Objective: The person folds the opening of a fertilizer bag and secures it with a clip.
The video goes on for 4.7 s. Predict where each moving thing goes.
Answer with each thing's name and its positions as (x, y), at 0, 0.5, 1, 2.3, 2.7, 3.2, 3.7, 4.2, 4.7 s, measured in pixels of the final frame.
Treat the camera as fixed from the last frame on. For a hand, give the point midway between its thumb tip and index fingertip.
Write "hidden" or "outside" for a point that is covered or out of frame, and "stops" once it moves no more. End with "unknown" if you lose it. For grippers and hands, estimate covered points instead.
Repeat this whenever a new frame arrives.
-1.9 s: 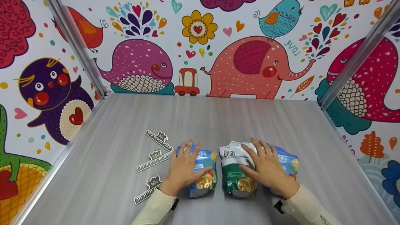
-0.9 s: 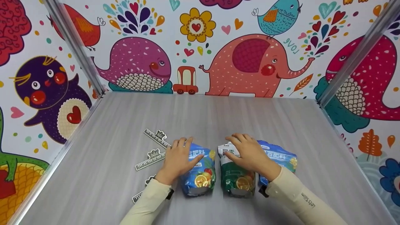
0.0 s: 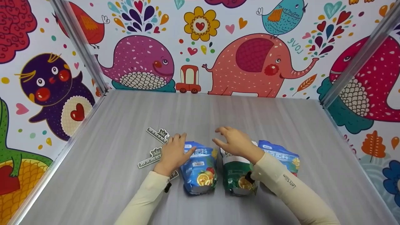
right hand: (214, 140) (208, 142) (204, 143) (199, 148) (199, 148) (199, 147) (197, 147) (198, 148) (200, 148)

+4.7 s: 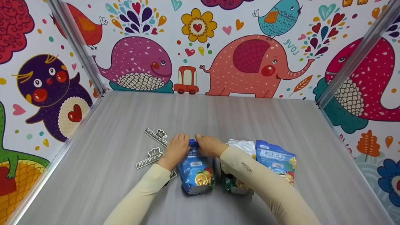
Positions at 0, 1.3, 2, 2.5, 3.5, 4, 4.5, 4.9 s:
blue fertilizer bag: (196, 167) (197, 168) (197, 170) (198, 170) (198, 161) (199, 155) (199, 150) (199, 149)
left hand: (189, 146) (191, 148) (190, 147) (191, 145) (190, 137) (191, 133) (191, 130) (192, 129)
right hand: (198, 148) (202, 151) (205, 149) (207, 150) (207, 142) (207, 137) stops

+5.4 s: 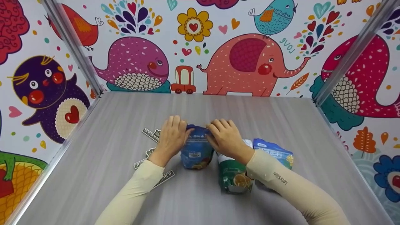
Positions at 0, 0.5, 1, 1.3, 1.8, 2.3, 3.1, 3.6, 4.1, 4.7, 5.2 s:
left hand: (188, 129) (188, 130) (188, 129) (188, 128) (188, 126) (188, 126) (186, 128) (187, 129) (189, 130) (194, 139) (191, 142)
right hand: (206, 134) (206, 141) (201, 150) (200, 148) (199, 147) (197, 147) (199, 146) (199, 143) stops

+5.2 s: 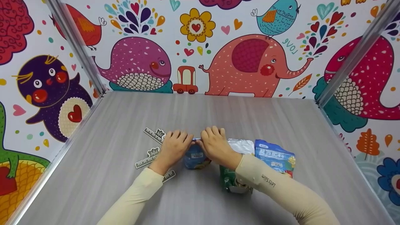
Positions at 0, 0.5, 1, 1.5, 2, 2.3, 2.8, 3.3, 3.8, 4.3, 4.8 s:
left hand: (192, 142) (189, 142) (189, 142) (190, 141) (190, 141) (190, 142) (190, 142) (189, 142) (190, 141) (187, 142) (180, 141)
right hand: (201, 142) (201, 144) (202, 146) (203, 146) (208, 146) (209, 146) (209, 144) stops

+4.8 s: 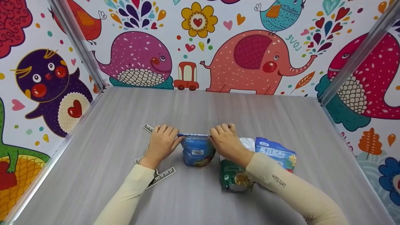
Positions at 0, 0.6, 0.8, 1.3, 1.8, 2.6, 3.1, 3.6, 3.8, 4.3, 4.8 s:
left hand: (180, 138) (174, 138) (174, 137) (170, 134) (167, 131) (168, 133) (168, 134) (167, 137) (167, 137) (166, 137) (165, 139)

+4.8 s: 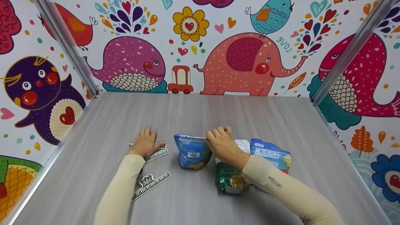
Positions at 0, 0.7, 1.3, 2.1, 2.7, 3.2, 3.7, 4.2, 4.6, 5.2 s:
piano-key patterned clip: (147, 144) (146, 146) (144, 146) (145, 142) (148, 135) (153, 133) (157, 132) (159, 133) (157, 133) (163, 133)
left hand: (159, 143) (158, 144) (157, 143) (156, 140) (159, 134) (165, 132) (167, 131) (169, 133) (169, 134) (176, 135)

